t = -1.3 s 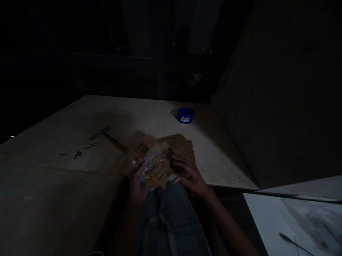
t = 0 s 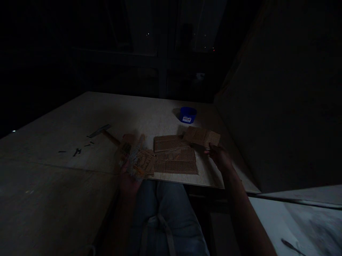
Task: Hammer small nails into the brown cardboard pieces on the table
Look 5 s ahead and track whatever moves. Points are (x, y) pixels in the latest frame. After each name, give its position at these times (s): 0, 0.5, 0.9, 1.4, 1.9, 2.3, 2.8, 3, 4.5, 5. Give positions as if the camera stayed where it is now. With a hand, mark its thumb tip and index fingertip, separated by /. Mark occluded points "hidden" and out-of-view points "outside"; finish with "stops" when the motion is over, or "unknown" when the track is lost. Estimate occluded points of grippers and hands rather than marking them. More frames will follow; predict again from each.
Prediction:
bunch of brown cardboard pieces with tape and labels: (136, 157) (133, 159) (135, 160) (135, 159) (136, 159) (149, 152) (167, 146) (171, 148) (168, 145) (171, 147)
rectangular brown cardboard strip: (201, 138) (211, 142) (202, 146) (192, 151) (190, 156) (190, 153) (192, 151) (194, 146) (193, 143) (195, 145)
left hand: (130, 161)/(135, 151) (125, 165)/(128, 155) (126, 166)/(129, 156) (128, 166)/(129, 156) (131, 166)/(132, 157) (147, 162)/(145, 152) (170, 149)/(165, 141) (170, 150)/(167, 146) (167, 149)/(165, 146) (168, 146)/(165, 142)
right hand: (209, 144)/(210, 143) (217, 152)/(219, 152) (212, 154)/(211, 152) (206, 158)/(203, 156) (205, 161)/(201, 158) (204, 160)/(202, 157) (206, 157)/(203, 154) (212, 163)/(209, 159) (206, 149)/(207, 147) (207, 153)/(208, 155)

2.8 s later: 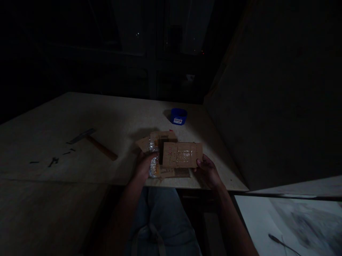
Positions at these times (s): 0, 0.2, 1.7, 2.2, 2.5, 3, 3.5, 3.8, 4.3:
bunch of brown cardboard pieces with tape and labels: (156, 152) (160, 155) (158, 151) (162, 153) (162, 153) (159, 145) stops
rectangular brown cardboard strip: (183, 155) (184, 150) (183, 146) (186, 148) (184, 150) (165, 153) (158, 150) (159, 152) (159, 156)
left hand: (160, 153)/(155, 145) (161, 154)/(157, 150) (158, 153)/(155, 150) (158, 150)/(155, 146) (154, 148)/(151, 144) (157, 154)/(159, 145) (156, 154)/(157, 145) (157, 154)/(158, 146) (158, 157)/(160, 149)
right hand: (197, 160)/(194, 157) (202, 166)/(199, 162) (197, 151)/(197, 149) (198, 155)/(199, 157) (196, 157)/(196, 160) (178, 157)/(185, 152) (167, 157)/(165, 150) (164, 159)/(161, 153) (163, 163)/(163, 153)

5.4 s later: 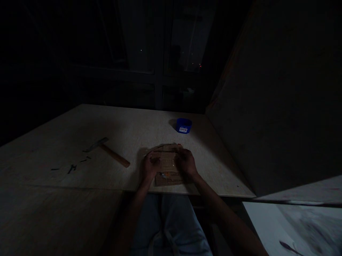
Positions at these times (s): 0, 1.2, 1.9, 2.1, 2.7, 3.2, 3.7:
hammer with wooden handle: (111, 153) (111, 153) (111, 152) (111, 152) (108, 156) (108, 170) (167, 165)
left hand: (159, 159)/(155, 152) (167, 168)/(167, 162) unknown
right hand: (178, 157)/(176, 152) (175, 164)/(172, 158) (172, 163)/(168, 156) (157, 173)/(152, 167) (150, 186)/(146, 184) (92, 182)/(99, 177) (146, 160)/(155, 164)

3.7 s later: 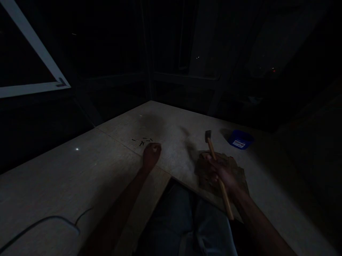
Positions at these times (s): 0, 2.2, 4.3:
hammer with wooden handle: (218, 171) (224, 192) (243, 202)
right hand: (205, 156)/(210, 164) (212, 179)/(207, 180) (231, 185)/(227, 192)

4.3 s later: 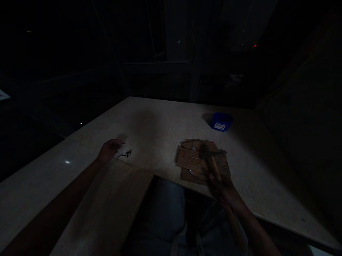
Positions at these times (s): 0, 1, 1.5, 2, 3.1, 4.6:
hammer with wooden handle: (221, 187) (227, 177) (221, 179) hidden (223, 178) (220, 174)
right hand: (209, 173)/(208, 179) (220, 163)/(218, 166) (213, 167)/(213, 167) unknown

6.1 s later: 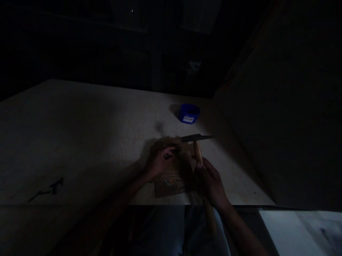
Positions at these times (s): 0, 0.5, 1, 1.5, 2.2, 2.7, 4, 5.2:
hammer with wooden handle: hidden (199, 173) (202, 173) (207, 172) (207, 175) (208, 178) (200, 177) (201, 177)
small dark nail: (33, 198) (33, 198) (33, 198) (33, 198) (33, 198) (27, 200) (175, 153) (175, 154)
left hand: (174, 157)/(176, 149) (175, 158)/(175, 149) (169, 156)/(171, 146) (108, 160)/(107, 150) (30, 203)/(42, 193) (26, 199)/(37, 191) (173, 154)/(174, 152) (173, 157)/(176, 154)

